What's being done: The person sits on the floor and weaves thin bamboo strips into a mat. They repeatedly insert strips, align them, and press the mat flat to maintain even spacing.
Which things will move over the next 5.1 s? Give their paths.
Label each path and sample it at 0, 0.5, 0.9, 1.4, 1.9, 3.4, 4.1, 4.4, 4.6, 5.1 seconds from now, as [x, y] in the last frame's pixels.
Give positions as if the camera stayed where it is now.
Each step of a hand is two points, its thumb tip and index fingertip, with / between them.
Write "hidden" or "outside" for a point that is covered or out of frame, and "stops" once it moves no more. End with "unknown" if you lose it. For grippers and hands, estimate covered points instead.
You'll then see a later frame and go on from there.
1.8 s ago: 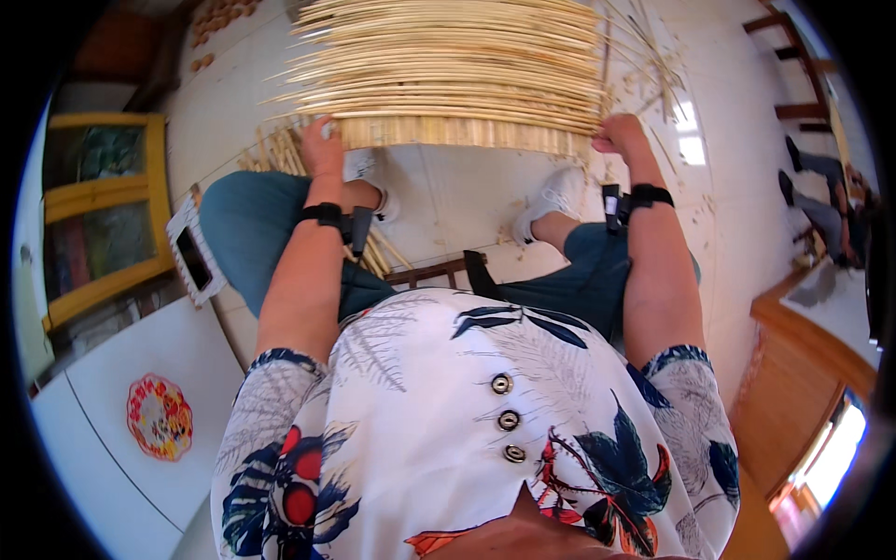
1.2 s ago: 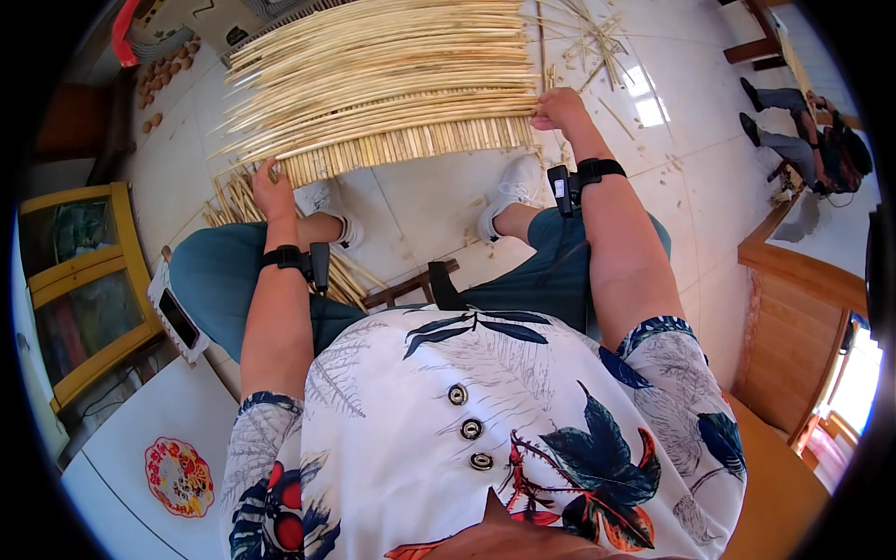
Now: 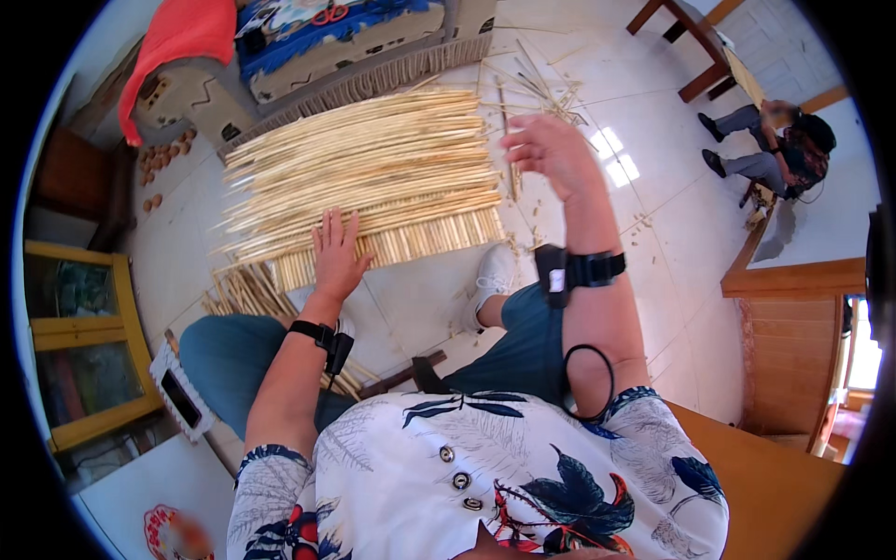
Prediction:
left hand: [372, 253]/[356, 215] [379, 235]/[364, 192] [375, 230]/[363, 190] [381, 245]/[364, 206] [384, 232]/[365, 195] [359, 191]/[337, 158] [196, 353]/[199, 347] [274, 374]/[265, 363] [289, 372]/[274, 362] [282, 369]/[256, 370]
right hand: [525, 120]/[511, 126] [424, 194]/[431, 181] [435, 191]/[440, 181] [470, 147]/[481, 129] [484, 129]/[497, 118] [471, 138]/[483, 125] [535, 115]/[525, 119] [529, 172]/[535, 168] [559, 224]/[565, 209] [554, 203]/[560, 203]

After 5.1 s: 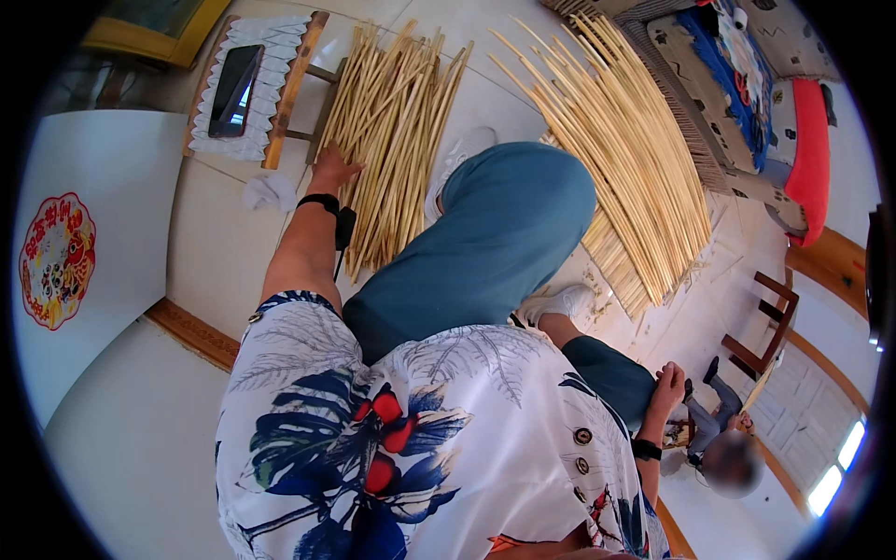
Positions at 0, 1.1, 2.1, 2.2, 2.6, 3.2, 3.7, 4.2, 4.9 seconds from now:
bundle of bamboo strips: hidden hidden [477, 7] [521, 8] [669, 195] [587, 216] stops
left hand: [359, 167]/[330, 138] [362, 157]/[335, 153] [381, 130]/[374, 124] [409, 112]/[403, 95] [651, 169]/[667, 166] [568, 189]/[579, 193] [566, 205]/[591, 195] [566, 211]/[602, 207] [573, 220]/[608, 208]
right hand: [671, 365]/[668, 363] [676, 350]/[671, 352] [672, 336]/[669, 333] [668, 330]/[665, 327] [656, 315]/[657, 299] [654, 317]/[636, 307] [649, 313]/[642, 303] [654, 308]/[647, 294] [647, 303]/[639, 300]

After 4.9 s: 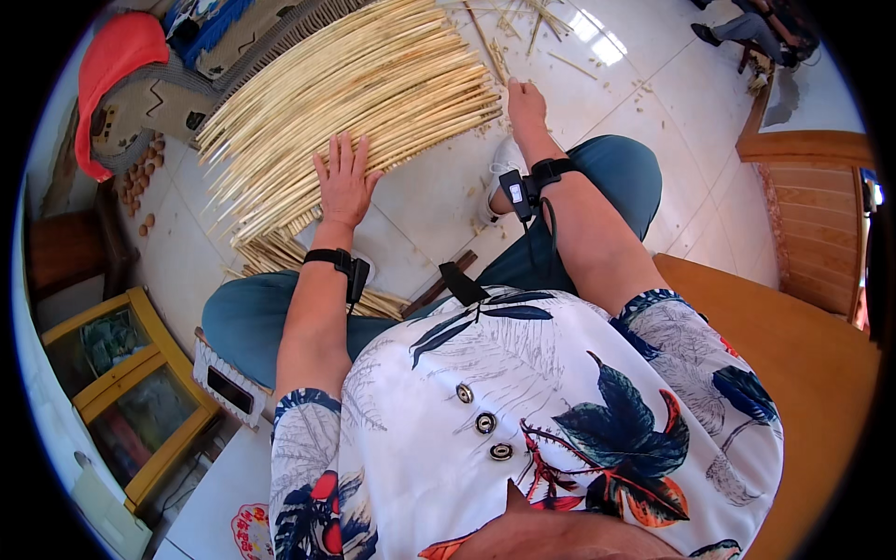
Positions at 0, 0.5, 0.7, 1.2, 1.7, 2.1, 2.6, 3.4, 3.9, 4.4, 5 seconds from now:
right hand: [506, 80]/[509, 87] [471, 120]/[475, 134] [475, 116]/[474, 128] [472, 115]/[483, 116] [475, 113]/[483, 114] [495, 106]/[503, 105] [484, 104]/[488, 102] [492, 106]/[496, 104] [489, 108]/[492, 101] [493, 110]/[492, 103] [495, 104]/[496, 101]

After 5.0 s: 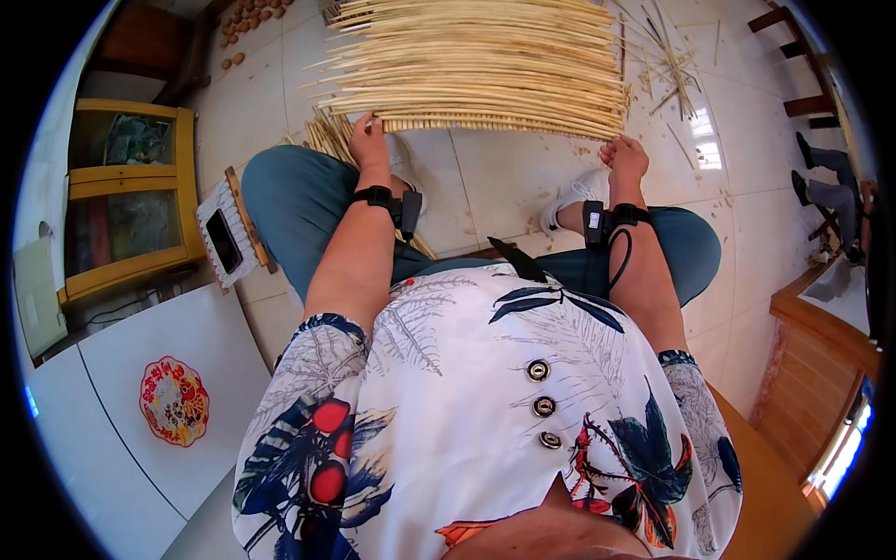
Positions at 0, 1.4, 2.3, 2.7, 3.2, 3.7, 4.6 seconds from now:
pair of thin bamboo strips: hidden [478, 119] [344, 80] [144, 121] [263, 186] [255, 153] [240, 51]
left hand: [377, 119]/[371, 114] [369, 119]/[368, 116] [390, 48]/[397, 31] [150, 90]/[166, 88] [281, 204]/[284, 213] [281, 204]/[287, 200] [239, 51]/[243, 38]
right hand: [616, 137]/[617, 134] [623, 132]/[617, 131] [529, 101]/[525, 99] [590, 81]/[578, 81] [657, 84]/[647, 81] [670, 103]/[662, 100] [646, 79]/[636, 75]

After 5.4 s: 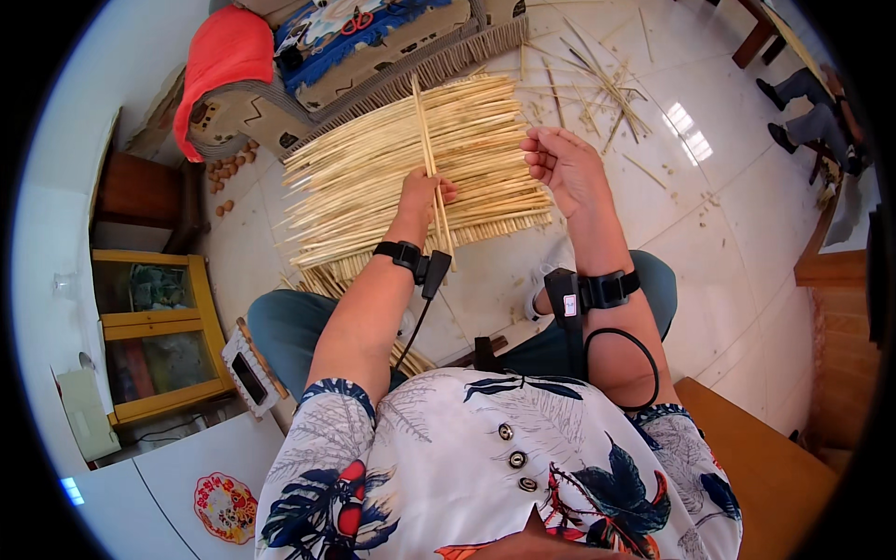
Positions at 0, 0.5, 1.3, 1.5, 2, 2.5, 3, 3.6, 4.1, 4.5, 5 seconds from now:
pair of thin bamboo strips: [430, 165] [439, 176] [393, 165] [281, 182] [242, 313] hidden hidden hidden hidden hidden hidden
left hand: [437, 172]/[441, 171] [443, 173]/[446, 175] [391, 150]/[397, 148] [272, 152]/[278, 148] [263, 332]/[266, 331] [240, 277]/[230, 261] [448, 249]/[439, 210] [453, 256]/[440, 219] [450, 264]/[441, 230] stops
right hand: [544, 132]/[531, 132] [546, 133]/[536, 135] [544, 132]/[532, 132] [548, 131]/[539, 132] [562, 133]/[554, 135] [594, 168]/[592, 169] [564, 184]/[565, 190] [558, 182]/[559, 187] [553, 184]/[557, 184] [547, 187]/[554, 182] [518, 222]/[516, 213]

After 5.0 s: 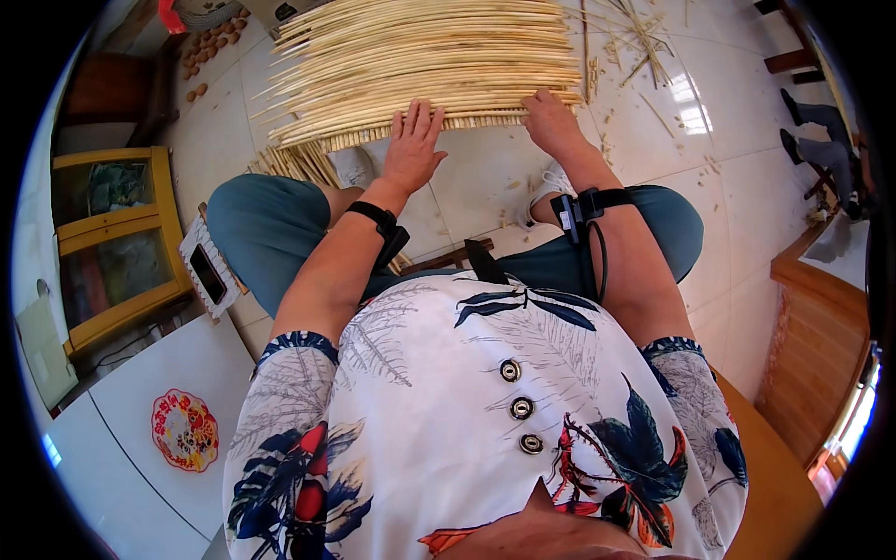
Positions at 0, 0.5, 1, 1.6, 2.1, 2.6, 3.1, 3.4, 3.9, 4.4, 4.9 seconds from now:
left hand: [443, 153]/[442, 109] [447, 153]/[443, 108] [395, 129]/[377, 98] [395, 127]/[382, 98] unknown
right hand: [527, 117]/[526, 108] [519, 124]/[523, 116] [520, 127]/[524, 116] [505, 142]/[499, 117] [510, 146]/[515, 119] [519, 116]/[517, 101] [510, 121]/[514, 94] [510, 124]/[519, 92] [497, 138]/[499, 98] [507, 131]/[513, 93] [492, 145]/[495, 111]

